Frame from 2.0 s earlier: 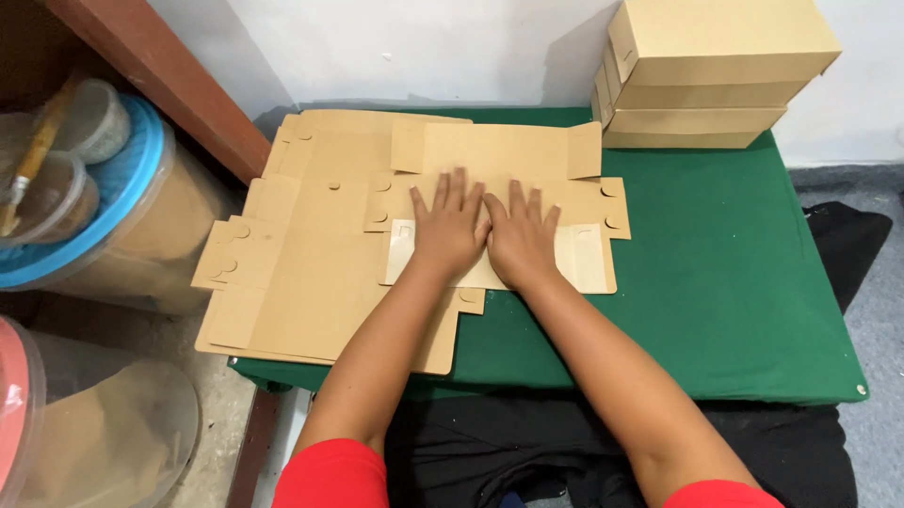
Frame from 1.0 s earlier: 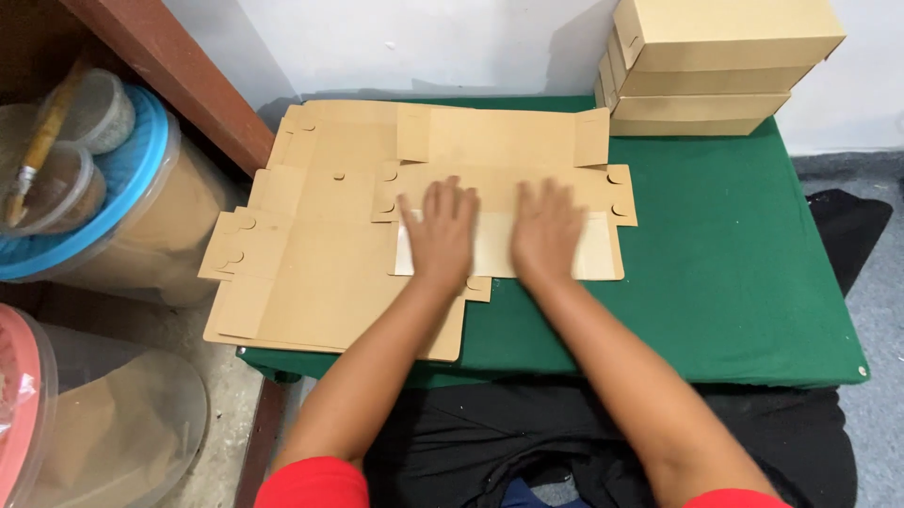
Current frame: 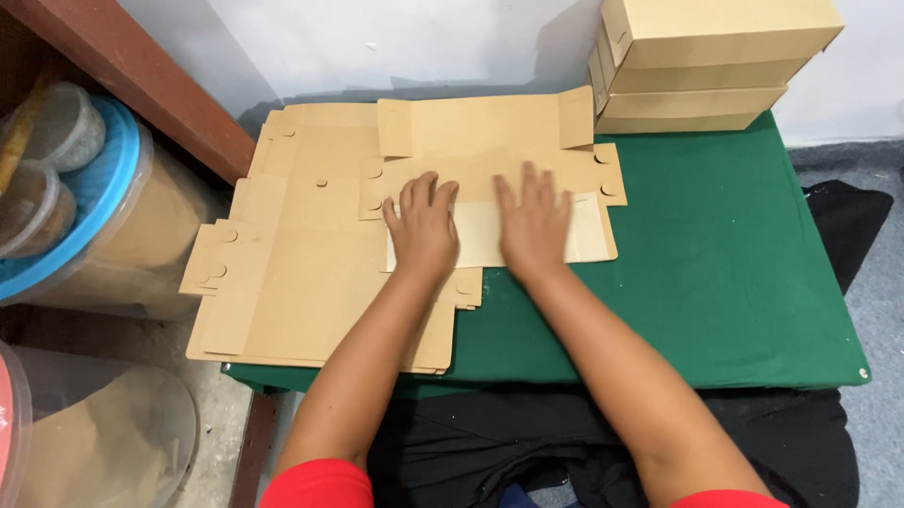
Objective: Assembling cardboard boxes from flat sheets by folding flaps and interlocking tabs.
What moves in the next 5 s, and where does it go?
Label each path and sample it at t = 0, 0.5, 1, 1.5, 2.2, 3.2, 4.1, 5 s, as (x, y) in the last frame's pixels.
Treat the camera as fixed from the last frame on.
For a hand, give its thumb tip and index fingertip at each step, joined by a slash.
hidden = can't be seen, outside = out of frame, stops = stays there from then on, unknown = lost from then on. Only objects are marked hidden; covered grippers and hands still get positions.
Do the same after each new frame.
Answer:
left hand: (443, 208)/(454, 188) (433, 207)/(445, 194) (428, 206)/(442, 193) (474, 206)/(481, 191) (463, 231)/(462, 197) (479, 257)/(472, 219) (496, 245)/(492, 209) (470, 234)/(479, 206)
right hand: (513, 209)/(499, 181) (488, 212)/(484, 182) (490, 218)/(472, 185) (550, 207)/(548, 176) (557, 212)/(552, 178) (504, 252)/(513, 206) (496, 247)/(514, 207) (494, 251)/(486, 221)

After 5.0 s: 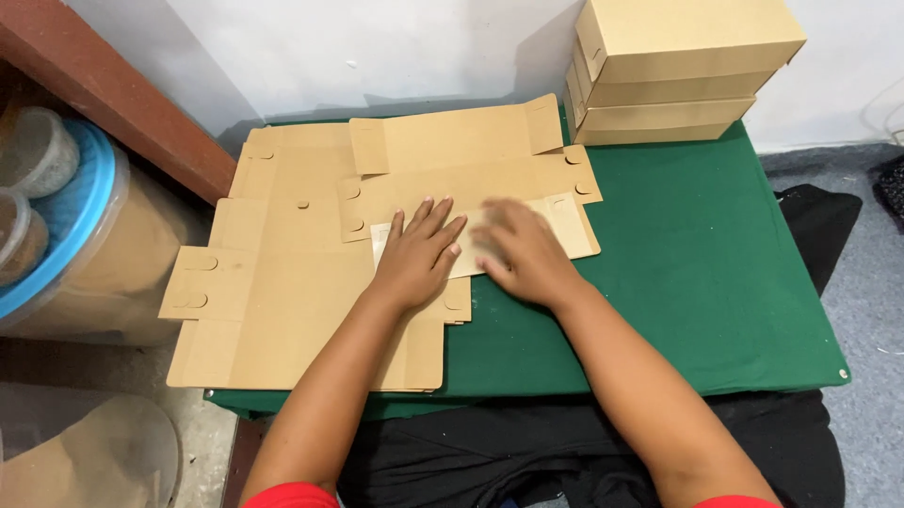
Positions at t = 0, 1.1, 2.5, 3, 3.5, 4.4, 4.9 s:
left hand: (457, 249)/(465, 221) (457, 249)/(451, 259) (447, 256)/(437, 220) (488, 240)/(470, 203) (447, 228)/(439, 198) (449, 228)/(431, 196) (420, 230)/(411, 200)
right hand: (481, 265)/(472, 235) (473, 248)/(473, 251) (450, 267)/(449, 225) (502, 236)/(508, 199) (506, 258)/(516, 216) (521, 221)/(542, 181) (547, 217)/(571, 179)

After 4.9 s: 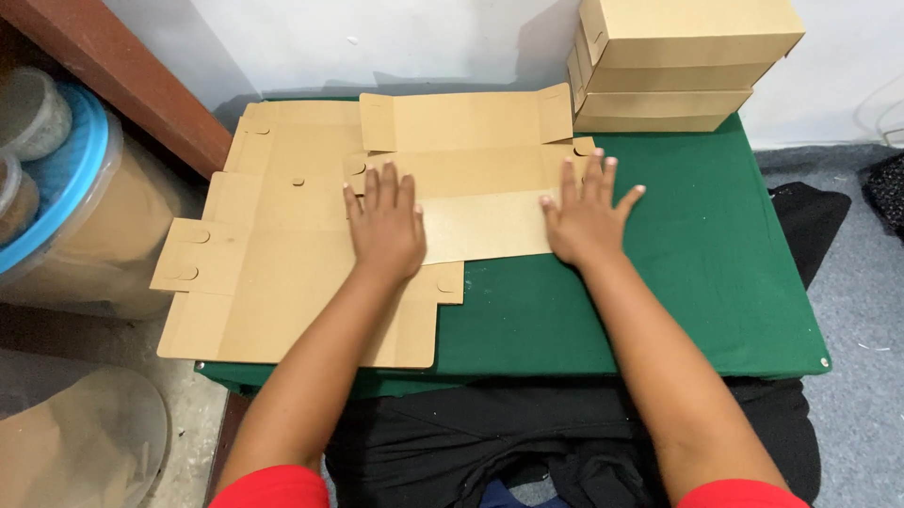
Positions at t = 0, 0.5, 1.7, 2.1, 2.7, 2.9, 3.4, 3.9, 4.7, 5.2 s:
brown cardboard box blank: (473, 175) (478, 174) (476, 186) (461, 181) (437, 189) (431, 187) (399, 175) (406, 187) (444, 179) (427, 172)
left hand: (417, 210)/(408, 180) (485, 207)/(479, 170) (487, 277)/(496, 197) (452, 238)/(458, 211) (383, 245)/(389, 253) (390, 260)/(395, 258) (434, 228)/(449, 216) (494, 270)/(484, 257) (477, 275)/(470, 280) (380, 248)/(382, 239)
right hand: (543, 201)/(568, 164) (494, 210)/(504, 171) (530, 208)/(526, 194) (552, 199)/(548, 223) (555, 159)/(566, 155) (542, 169)/(544, 161) (517, 170)/(514, 148) (546, 191)/(537, 184) (572, 173)/(586, 148) (557, 201)/(563, 165)

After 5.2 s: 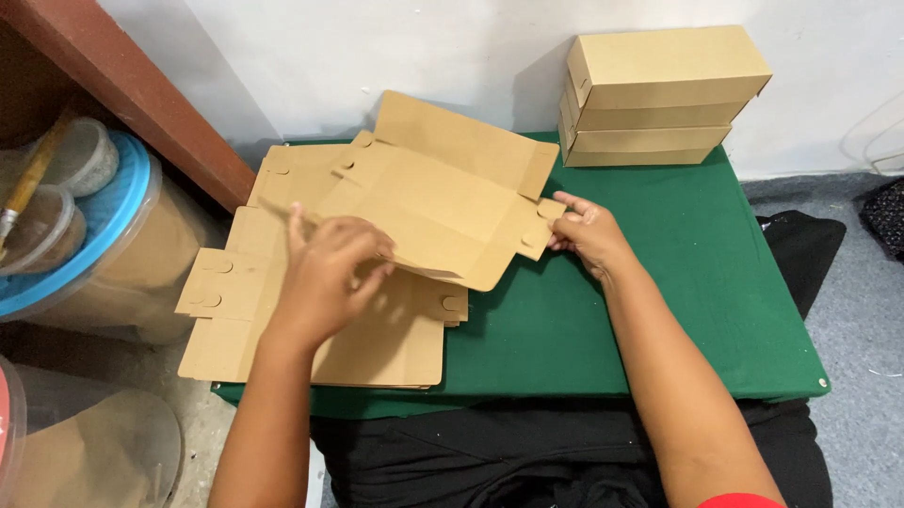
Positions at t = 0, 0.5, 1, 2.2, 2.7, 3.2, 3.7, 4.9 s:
brown cardboard box blank: (431, 205) (409, 220) (420, 241) (403, 217) (460, 199) (455, 208) (458, 198) (458, 181)
left hand: (386, 272)/(388, 263) (293, 234)/(303, 245) (299, 235)/(289, 246) (301, 222)/(287, 199) (368, 187)/(329, 140) (475, 282)/(468, 242) (552, 299)/(532, 287) (518, 219)/(516, 235)
right hand: (553, 230)/(558, 197) (556, 214)/(552, 219) (543, 226)/(540, 221) (549, 213)/(554, 201) (576, 258)/(581, 217) (554, 233)/(554, 240) (562, 218)/(558, 227) (537, 220)/(538, 226)

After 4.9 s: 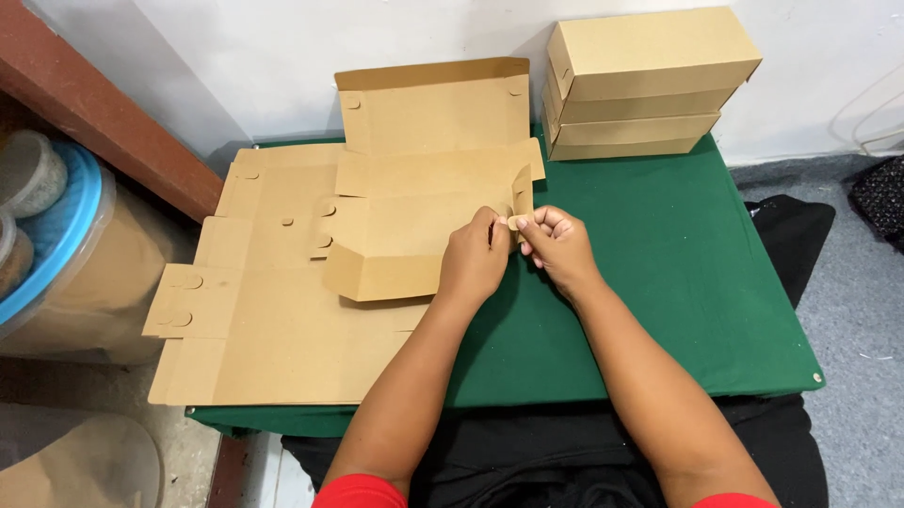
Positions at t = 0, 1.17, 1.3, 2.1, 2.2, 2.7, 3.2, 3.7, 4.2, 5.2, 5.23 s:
brown cardboard box blank: (435, 183) (441, 181) (442, 180) (440, 177) (439, 175) (438, 177) (426, 180) (448, 197) (448, 205) (445, 223) (444, 221)
left hand: (499, 222)/(499, 239) (511, 225)/(508, 223) (514, 226)/(509, 224) (511, 223)/(511, 216) (510, 226)/(511, 216) (509, 227)/(511, 210) (509, 228)/(497, 215) (523, 268)/(512, 248) (465, 237)/(455, 128) (497, 263)/(459, 156) (497, 263)/(459, 153)
right hand: (520, 221)/(521, 227) (525, 225)/(530, 225) (524, 226)/(529, 226) (538, 219)/(534, 223) (536, 220)/(534, 226) (529, 225)/(525, 228) (519, 233)/(510, 225) (539, 185)/(559, 174) (540, 193)/(543, 167) (550, 196)/(507, 166) (551, 197)/(509, 168)

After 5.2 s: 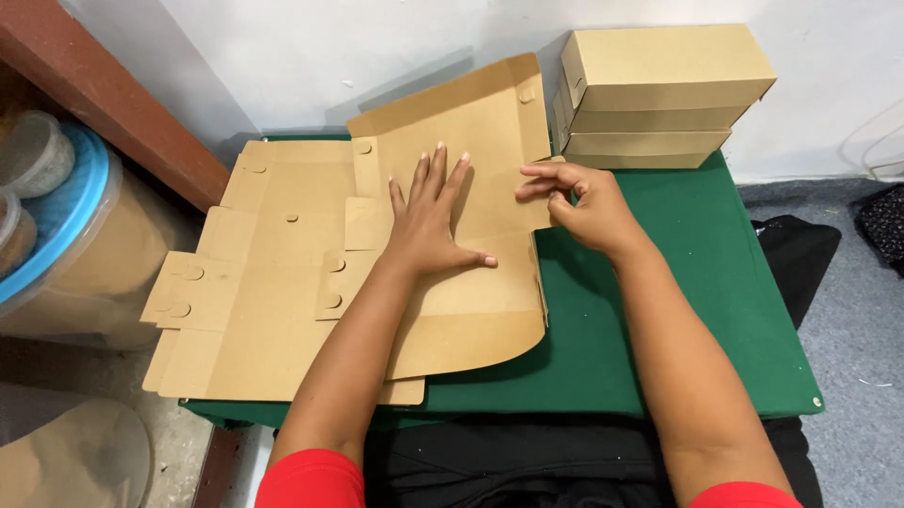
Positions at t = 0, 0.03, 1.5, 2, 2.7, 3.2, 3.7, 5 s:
brown cardboard box blank: (449, 226) (448, 223) (447, 240) (453, 233) (448, 237) (449, 258) (438, 197) (413, 224)
left hand: (500, 269)/(467, 159) (500, 269)/(467, 156) (399, 199)/(344, 170) (357, 172)/(362, 170) (356, 157)/(358, 150) (424, 195)/(415, 182) (394, 147)/(383, 144) (532, 139)/(558, 107)
right hand: (557, 204)/(515, 172) (557, 205)/(516, 174) (522, 197)/(519, 170) (491, 240)/(476, 166) (491, 238)/(483, 148) (499, 204)/(500, 188) (522, 199)/(555, 164) (522, 219)/(523, 223)

